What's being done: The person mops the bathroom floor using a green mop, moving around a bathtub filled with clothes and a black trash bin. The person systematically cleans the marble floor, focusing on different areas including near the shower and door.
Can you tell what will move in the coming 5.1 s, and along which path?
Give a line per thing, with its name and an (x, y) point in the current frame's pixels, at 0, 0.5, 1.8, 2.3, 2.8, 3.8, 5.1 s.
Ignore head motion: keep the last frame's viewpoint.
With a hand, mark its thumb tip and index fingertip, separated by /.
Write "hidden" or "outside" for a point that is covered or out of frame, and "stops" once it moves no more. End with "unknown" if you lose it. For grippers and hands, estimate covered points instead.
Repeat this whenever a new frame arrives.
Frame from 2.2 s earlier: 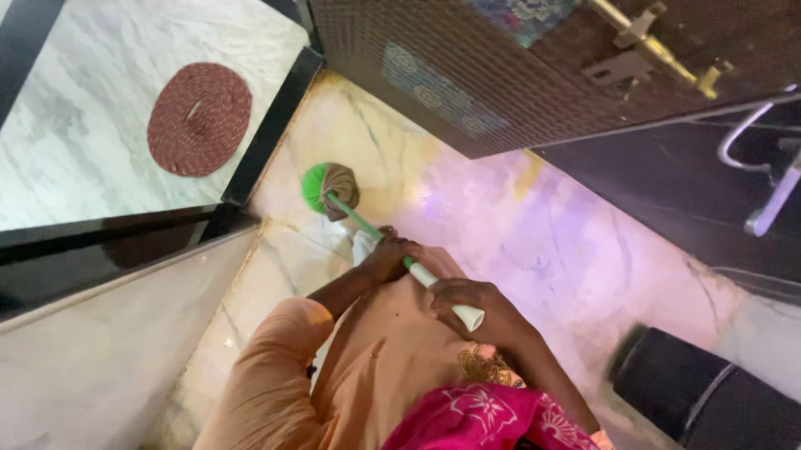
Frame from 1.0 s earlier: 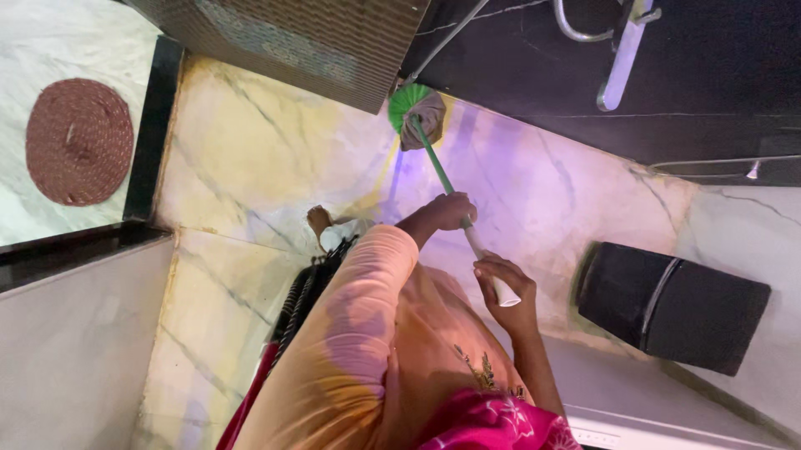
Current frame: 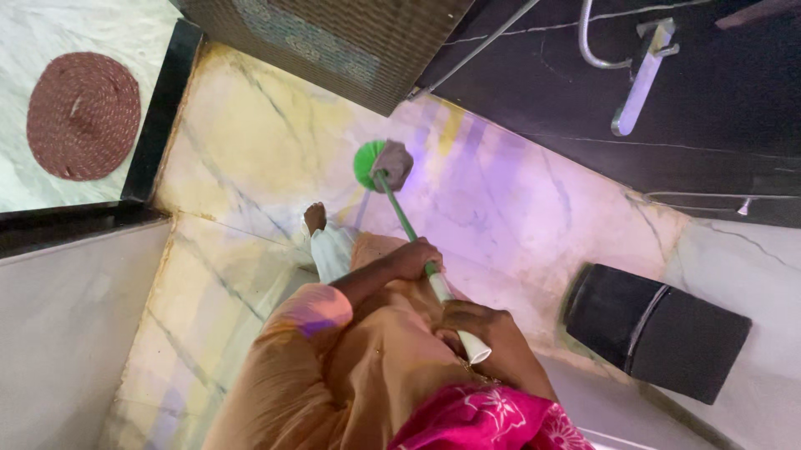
green mop with grey cloth: (408, 228) (387, 201) (392, 243) (472, 198) (489, 354) (479, 343) (520, 280)
left hand: (439, 272)/(436, 269) (426, 215)/(420, 217) (431, 264)/(432, 255) (473, 232)/(480, 223) (483, 380)/(475, 364) (435, 383)/(436, 377) (491, 317)/(495, 310)
right hand: (448, 337)/(443, 328) (430, 273)/(429, 266) (451, 328)/(450, 319) (479, 270)/(481, 267) (512, 384)/(516, 383) (479, 405)/(482, 398) (519, 355)/(525, 354)

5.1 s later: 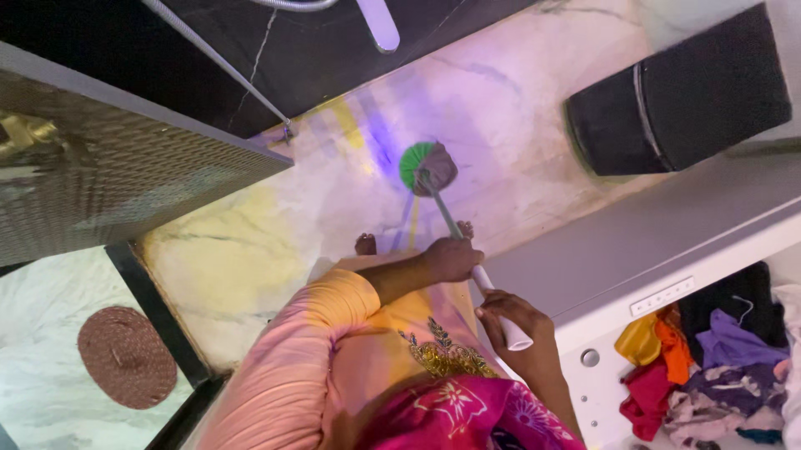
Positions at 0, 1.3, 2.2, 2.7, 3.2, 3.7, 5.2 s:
green mop with grey cloth: (454, 230) (514, 181) (540, 192) (548, 200) (561, 215) (554, 206) (570, 220)
left hand: (473, 268)/(472, 258) (535, 220)/(535, 213) (566, 237)/(562, 215) (564, 235)/(563, 222) (582, 244)/(579, 235) (556, 243)/(556, 234) (550, 265)/(560, 253)
right hand: (481, 314)/(485, 309) (565, 273)/(582, 266) (580, 257)/(584, 262) (573, 257)/(584, 263) (601, 268)/(610, 273) (566, 275)/(578, 277) (571, 304)/(584, 302)

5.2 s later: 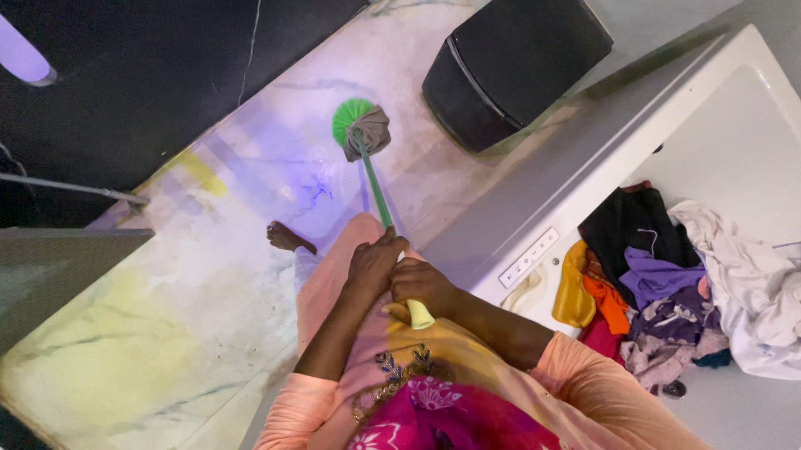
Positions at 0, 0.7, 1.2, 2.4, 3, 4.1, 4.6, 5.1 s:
green mop with grey cloth: (382, 209) (382, 193) (373, 194) (342, 201) (330, 208) (326, 196) (320, 200) (296, 185)
left hand: (393, 263)/(401, 247) (394, 243)/(398, 232) (396, 241)/(398, 231) (381, 239)/(379, 233) (372, 238)/(372, 232) (373, 235)/(367, 217) (361, 228)/(357, 216) (351, 213)/(347, 202)
right hand: (391, 304)/(403, 299) (384, 287)/(396, 282) (387, 287)/(403, 280) (380, 276)/(395, 273) (368, 280)/(382, 274) unknown

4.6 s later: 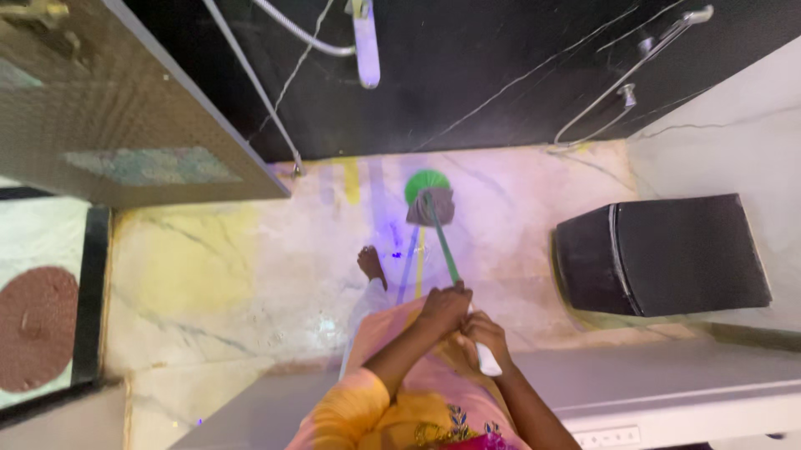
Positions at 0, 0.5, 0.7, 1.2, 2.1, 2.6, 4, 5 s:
green mop with grey cloth: (452, 265) (443, 243) (446, 255) (443, 244) (417, 272) (415, 230) (264, 238) (274, 174)
left hand: (460, 307)/(462, 296) (460, 290)/(462, 279) (464, 304)/(467, 292) (475, 290)/(474, 283) (447, 325)/(445, 317) (446, 281)/(443, 274) (329, 255)/(310, 234) (324, 210)/(319, 203)
right hand: (454, 334)/(465, 340) (450, 310)/(459, 316) (454, 324)/(464, 330) (467, 301)/(478, 313) (428, 354)/(442, 353) (432, 295)/(442, 297) (282, 272)/(299, 263) (251, 203)/(269, 208)

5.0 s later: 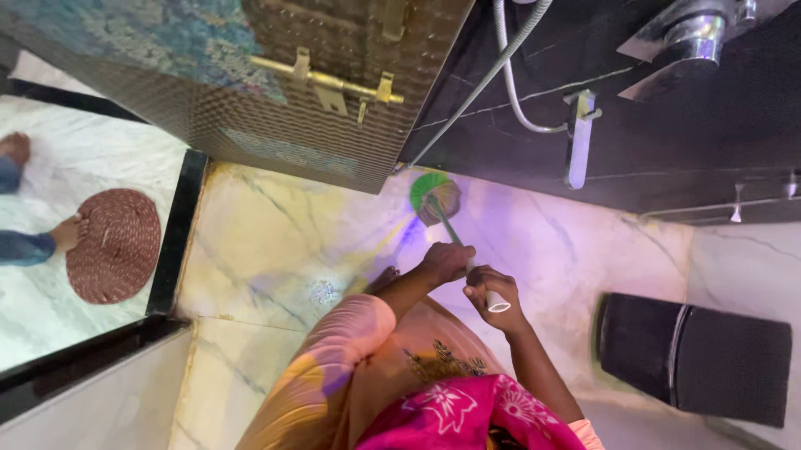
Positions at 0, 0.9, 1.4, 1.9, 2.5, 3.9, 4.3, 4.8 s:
green mop with grey cloth: (454, 238) (394, 233) (410, 225) (406, 229) (438, 254) (488, 316) (490, 318) (475, 319)
left hand: (472, 268)/(467, 259) (391, 286)/(408, 266) (422, 262)/(425, 268) (392, 267)/(405, 261) (416, 289)/(429, 281) (453, 345)/(454, 340) (459, 348)/(463, 345) (447, 348)/(449, 346)
right hand: (464, 287)/(476, 294) (346, 308)/(372, 302) (371, 266)/(381, 278) (340, 275)/(353, 282) (378, 296)/(390, 307) (441, 370)/(451, 383) (445, 375)/(456, 387) (433, 382)/(445, 394)

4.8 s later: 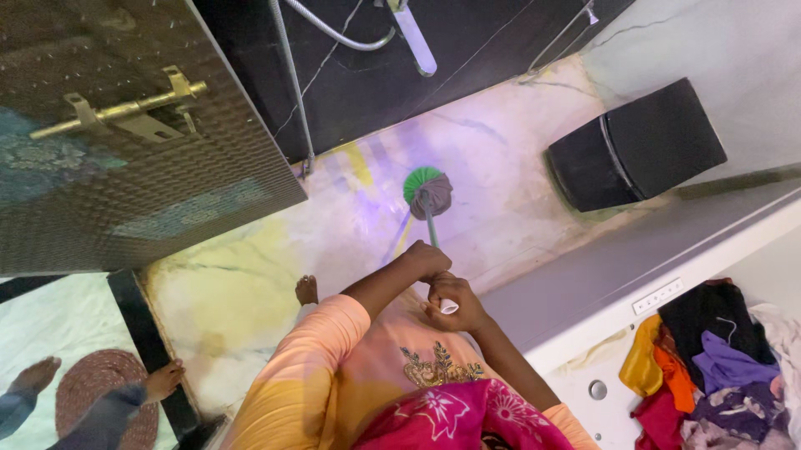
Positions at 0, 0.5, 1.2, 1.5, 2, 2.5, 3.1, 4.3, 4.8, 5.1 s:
green mop with grey cloth: (433, 235) (431, 225) (418, 233) (406, 230) (383, 239) (370, 226) (359, 222) (357, 223) (358, 219) (357, 231)
left hand: (432, 275)/(434, 273) (437, 270)/(437, 264) (442, 272)/(438, 265) (422, 260)/(421, 257) (402, 278)/(404, 268) (389, 260)/(389, 258) (382, 256)/(382, 252) (381, 258)/(379, 252) (382, 253)/(379, 250) (385, 265)/(380, 260)
right hand: (426, 304)/(441, 307) (429, 293)/(447, 295) (443, 285)/(456, 292) (413, 286)/(427, 290) (389, 308)/(406, 309) (369, 303)/(383, 302) (357, 298)/(371, 297) (362, 292)/(376, 290) (360, 291)/(373, 291) (367, 295)/(381, 294)

